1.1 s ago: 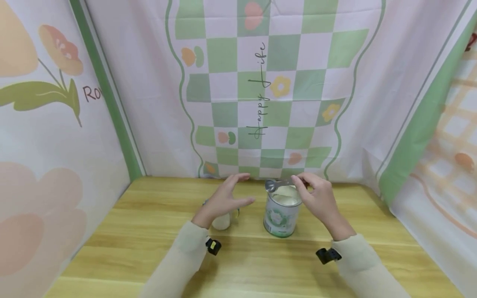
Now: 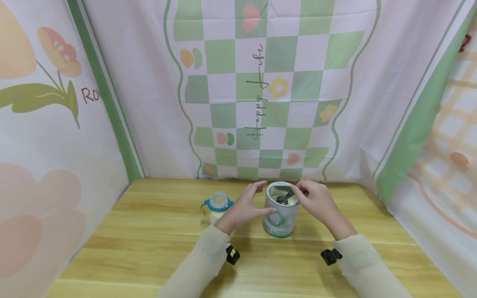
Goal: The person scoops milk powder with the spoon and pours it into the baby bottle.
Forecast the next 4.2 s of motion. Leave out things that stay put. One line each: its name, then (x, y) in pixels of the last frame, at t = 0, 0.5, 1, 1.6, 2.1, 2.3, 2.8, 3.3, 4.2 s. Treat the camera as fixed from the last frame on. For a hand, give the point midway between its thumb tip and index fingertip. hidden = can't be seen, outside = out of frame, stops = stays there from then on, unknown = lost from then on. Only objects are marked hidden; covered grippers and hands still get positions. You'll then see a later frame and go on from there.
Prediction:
left hand: (281, 195) (285, 196) (289, 196) (292, 196) (292, 196) (291, 196) (285, 192) (274, 185) (228, 188)
right hand: (304, 191) (302, 192) (303, 191) (304, 187) (305, 183) (305, 183) (306, 182) (307, 187) (313, 197)

